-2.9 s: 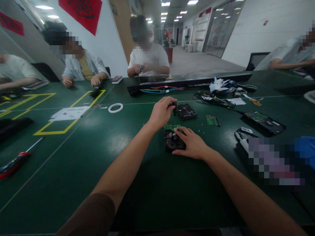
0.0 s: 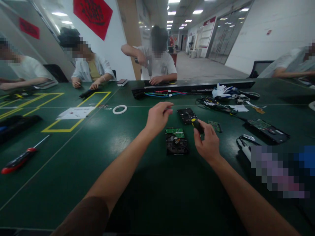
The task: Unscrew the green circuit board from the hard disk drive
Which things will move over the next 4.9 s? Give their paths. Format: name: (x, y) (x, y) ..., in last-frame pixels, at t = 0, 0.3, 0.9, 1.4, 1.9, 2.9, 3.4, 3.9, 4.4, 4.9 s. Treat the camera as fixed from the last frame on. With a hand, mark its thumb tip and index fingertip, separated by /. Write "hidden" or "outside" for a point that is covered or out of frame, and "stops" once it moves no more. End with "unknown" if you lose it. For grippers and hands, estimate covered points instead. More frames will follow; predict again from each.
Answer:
black and yellow screwdriver: (198, 127) (191, 132) (193, 137) (188, 143) (188, 143) (190, 139) (189, 140) (189, 140) (186, 142) (191, 137)
left hand: (171, 110)/(173, 106) (144, 117)/(140, 124) (145, 126)/(145, 127) (179, 134)/(177, 136) (180, 133)/(178, 136) (177, 137)/(170, 127) (178, 138)/(170, 128) (176, 136)/(170, 129) (178, 140)/(173, 130) (182, 152)/(178, 133)
right hand: (196, 130)/(198, 120) (190, 135)/(190, 129) (191, 135)/(189, 134) (183, 138)/(179, 134) (185, 138)/(179, 135) (190, 141)/(187, 138) (189, 141)/(186, 138) (188, 142)/(187, 138) (186, 144)/(183, 141) (192, 139)/(188, 136)

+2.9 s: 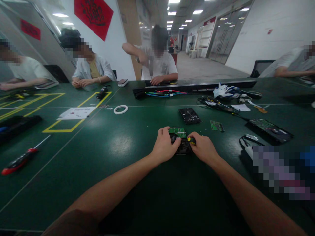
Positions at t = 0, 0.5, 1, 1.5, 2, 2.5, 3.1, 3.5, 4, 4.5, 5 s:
left hand: (179, 138)/(171, 127) (180, 139)/(172, 128) (178, 137)/(172, 129) (180, 141)/(175, 131) (184, 153)/(180, 134) (173, 155)/(180, 138) (177, 155)/(182, 139) stops

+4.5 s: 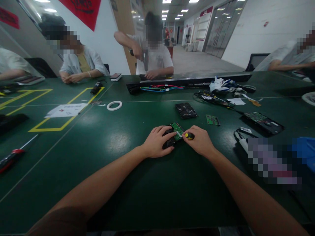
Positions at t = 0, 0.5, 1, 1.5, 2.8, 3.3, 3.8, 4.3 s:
black and yellow screwdriver: (190, 136) (192, 133) (195, 126) (195, 121) (194, 116) (192, 117) stops
left hand: (172, 149)/(177, 133) (172, 149)/(177, 133) (171, 148)/(177, 133) (168, 145)/(174, 130) (166, 142)/(172, 128) stops
right hand: (184, 135)/(183, 135) (186, 131)/(186, 131) (193, 127)/(193, 120) (192, 125)/(198, 112) (189, 121)/(200, 108) (188, 124)/(197, 110) stops

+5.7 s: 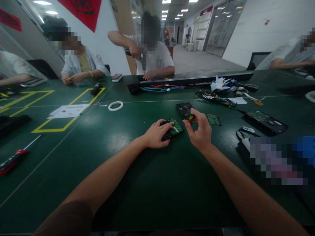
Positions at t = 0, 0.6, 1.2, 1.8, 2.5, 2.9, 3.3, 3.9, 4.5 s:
left hand: (168, 142)/(174, 128) (171, 140)/(174, 129) (169, 132)/(174, 128) (171, 143)/(174, 128) stops

